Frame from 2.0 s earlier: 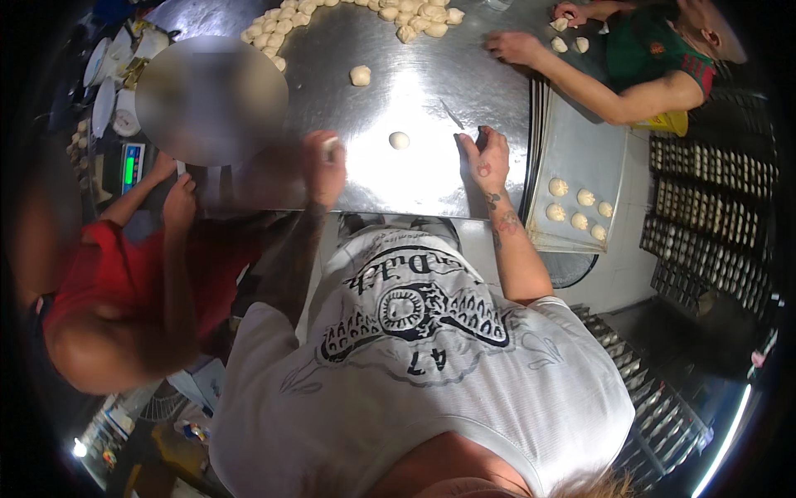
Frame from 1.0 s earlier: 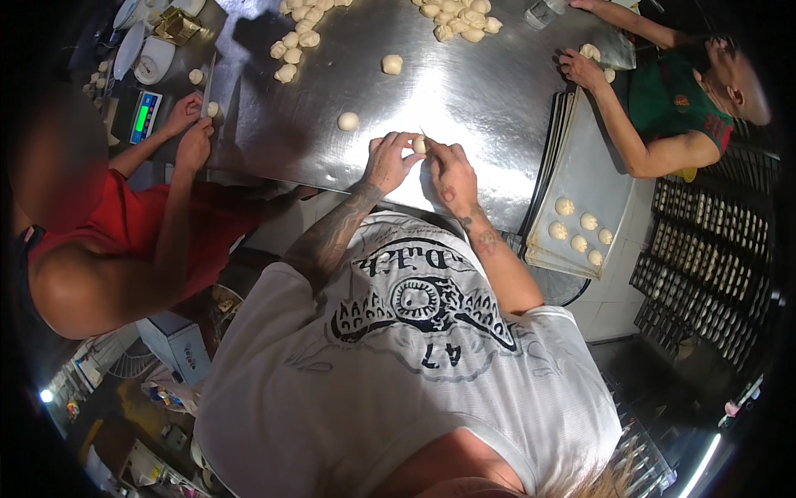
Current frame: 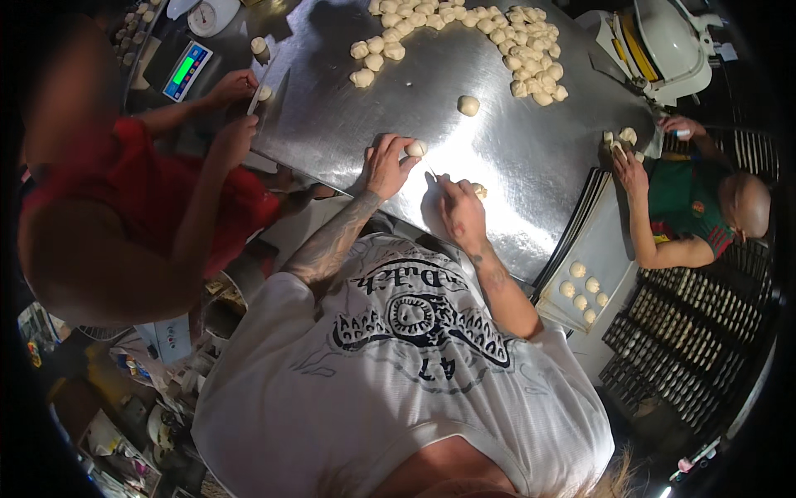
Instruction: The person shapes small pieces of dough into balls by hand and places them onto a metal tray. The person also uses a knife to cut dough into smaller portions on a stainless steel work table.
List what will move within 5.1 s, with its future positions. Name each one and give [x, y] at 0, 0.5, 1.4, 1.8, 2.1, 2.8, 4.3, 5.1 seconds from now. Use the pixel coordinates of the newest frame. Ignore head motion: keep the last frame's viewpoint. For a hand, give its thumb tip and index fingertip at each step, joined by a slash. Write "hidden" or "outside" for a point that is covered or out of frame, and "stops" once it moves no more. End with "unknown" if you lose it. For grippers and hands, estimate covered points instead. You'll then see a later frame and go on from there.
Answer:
small knife: [432, 173] [426, 147] [521, 163] stops
dough ball: [479, 190] [479, 190] [484, 204] [602, 268] stops
dough ball: [415, 148] [422, 156] [463, 186] [588, 247] [592, 253] stops
dough ball: [468, 106] [468, 106] [468, 106] [468, 106] [468, 106] [457, 125] hidden hidden
left hand: [414, 160]/[410, 140] [423, 164]/[419, 147] [460, 191]/[453, 172] [577, 251]/[584, 235] [561, 227]/[560, 226] [399, 67]/[393, 55] [429, 170]/[441, 164] [421, 162]/[430, 159]
right hand: [441, 193]/[438, 174] [435, 178]/[433, 154] [478, 212]/[487, 193] [598, 265]/[608, 263] [568, 263]/[571, 243] [450, 129]/[455, 112] [473, 201]/[469, 192] [469, 201]/[462, 195]

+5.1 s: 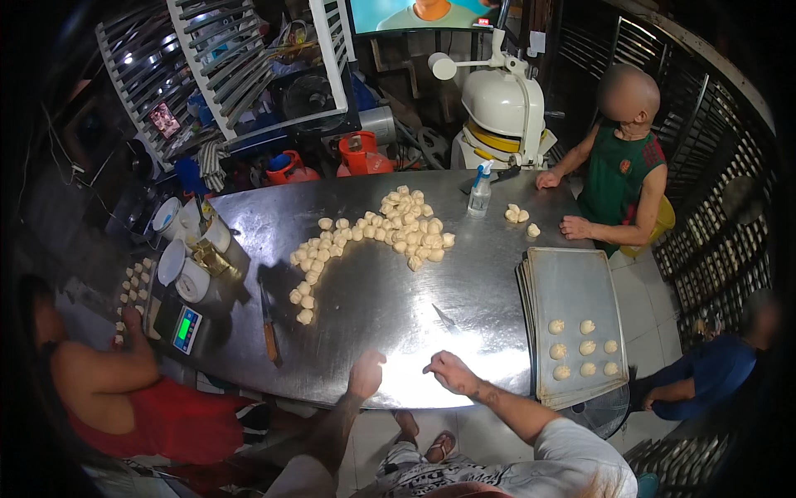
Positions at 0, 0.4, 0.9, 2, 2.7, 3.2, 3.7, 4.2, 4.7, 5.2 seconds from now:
small knife: [444, 315] [444, 315] [444, 315] [444, 315] [444, 315] [444, 315] [447, 345] [453, 378] [418, 364] [382, 348]
left hand: [381, 360]/[386, 355] [381, 361]/[386, 357] [390, 350]/[395, 346] [384, 351]/[390, 348] [389, 356]/[392, 353] [400, 345]/[402, 338] [431, 364]/[423, 344] [430, 362]/[425, 350] [437, 364]/[431, 352] [391, 365]/[378, 349]
right hand: [432, 368]/[422, 367] [428, 362]/[418, 359] [419, 350]/[412, 347] [427, 349]/[420, 344] [432, 352]/[431, 346] [419, 340]/[420, 332] [452, 360]/[457, 358] [458, 383]/[450, 371] [448, 368]/[442, 356] [403, 366]/[395, 353]

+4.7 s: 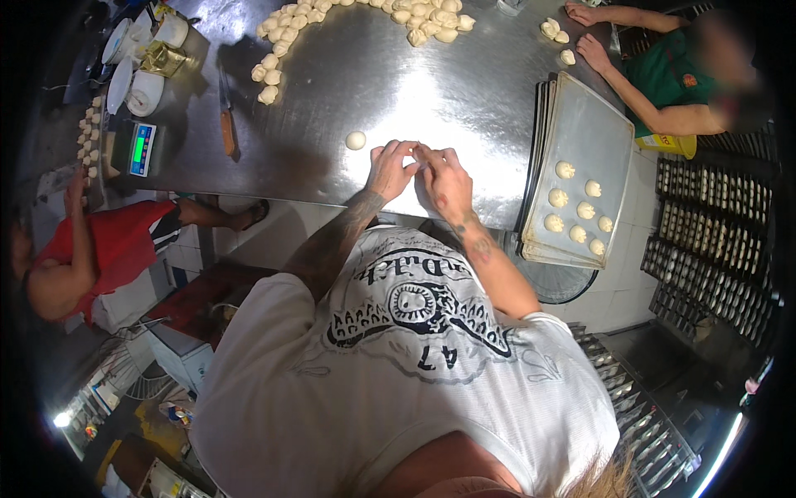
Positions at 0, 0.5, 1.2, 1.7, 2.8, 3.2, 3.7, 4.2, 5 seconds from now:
small knife: [398, 160] [359, 135] [360, 144] hidden [457, 123] stops
dough ball: [420, 152] [426, 154] [426, 154] [456, 146] [612, 199] stops
dough ball: [356, 141] [362, 143] [359, 147] [362, 150] [567, 143] stops
left hand: [420, 163]/[416, 147] [367, 156]/[353, 136] [374, 160]/[364, 142] [374, 162]/[363, 140] [484, 134]/[497, 143] [425, 43]/[410, 40] [370, 114]/[361, 108] [351, 150]/[355, 140] [363, 138]/[360, 130]
right hand: [433, 172]/[429, 156] [381, 160]/[373, 142] [385, 163]/[376, 145] [450, 160]/[454, 139] [489, 178]/[498, 154] [420, 19]/[435, 13] [428, 153]/[438, 139] [421, 160]/[408, 152] [410, 149]/[406, 138]

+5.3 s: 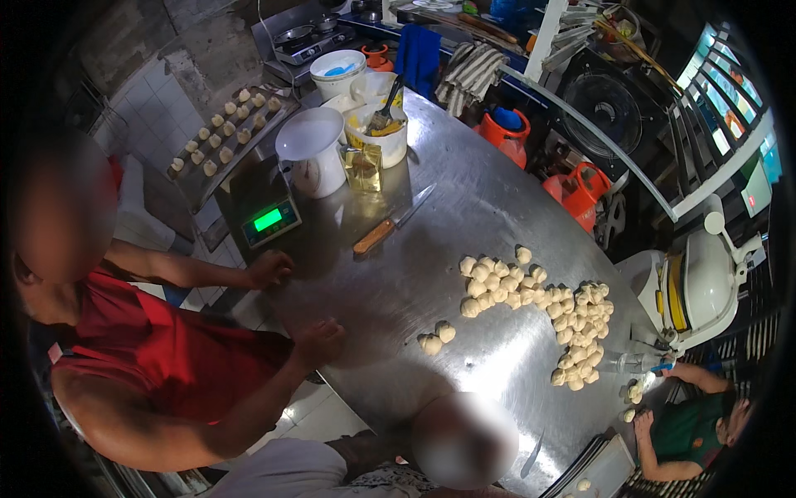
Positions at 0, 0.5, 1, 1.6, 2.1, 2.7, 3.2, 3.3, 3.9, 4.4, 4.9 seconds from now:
left hand: [464, 423]/[464, 417] [464, 427]/[465, 419] [463, 423]/[462, 419] [463, 399]/[470, 391] [447, 410]/[457, 405] [445, 421]/[451, 414] [447, 424]/[455, 414] [446, 425]/[455, 414] [447, 425]/[455, 414] [448, 423]/[455, 414] [443, 406]/[451, 399]
right hand: [479, 440]/[484, 435] [482, 441]/[488, 436] [482, 440]/[486, 435] [483, 424]/[484, 417] [483, 436]/[480, 428] [485, 425]/[484, 416] [480, 424]/[481, 420] [480, 423]/[482, 420] [480, 423]/[482, 419] [482, 424]/[484, 418] [485, 421]/[486, 413]

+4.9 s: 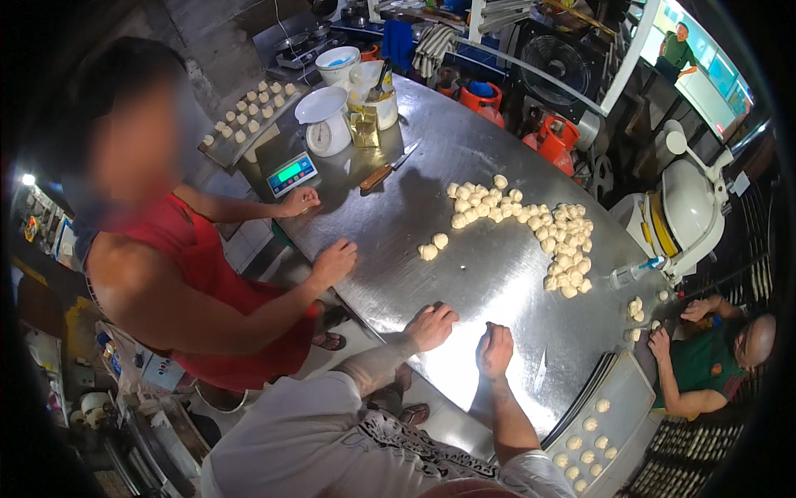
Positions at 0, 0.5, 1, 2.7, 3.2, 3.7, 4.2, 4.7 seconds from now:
small knife: [541, 371] [541, 371] [541, 371] [541, 371] [541, 371] [541, 371] [541, 371] [520, 372]
left hand: [447, 326]/[454, 319] [439, 332]/[445, 331] [446, 315]/[453, 314] [451, 313]/[458, 312] [440, 330]/[448, 331] [458, 320]/[464, 318] [463, 321]/[468, 318] [484, 368]/[493, 347]
right hand: [488, 336]/[488, 327] [492, 364]/[490, 356] [493, 346]/[489, 336] [484, 340]/[483, 331] [484, 366]/[481, 356] [496, 348]/[498, 339] [496, 343]/[508, 335] [507, 384]/[510, 385]

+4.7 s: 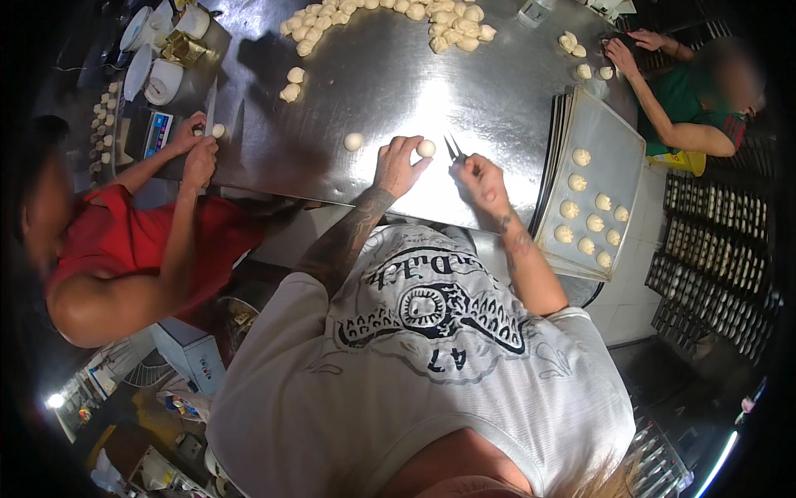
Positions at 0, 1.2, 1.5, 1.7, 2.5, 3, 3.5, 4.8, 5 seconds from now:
small knife: [455, 149] [452, 190] [351, 136] [366, 165] [434, 170] [465, 113] [465, 113] hidden hidden
dough ball: [427, 148] [429, 153] [437, 155] [437, 155] [437, 155] [434, 159] [621, 192] hidden hidden
dough ball: [353, 142] [353, 142] [363, 142] [368, 145] [369, 147] [399, 155] [605, 175] hidden hidden
left hand: [426, 164]/[421, 138] [425, 171]/[419, 147] [367, 155]/[352, 136] [369, 156]/[360, 139] [376, 164]/[358, 132] [406, 163]/[395, 146] [602, 181]/[606, 166] [334, 85]/[323, 73] [327, 56]/[317, 44]
right hand: [458, 169]/[464, 170] [462, 202]/[455, 184] [385, 161]/[377, 142] [393, 177]/[384, 158] [454, 189]/[448, 168] [424, 168]/[428, 148] [611, 186]/[624, 182] [351, 51]/[348, 34] [332, 39]/[329, 28]

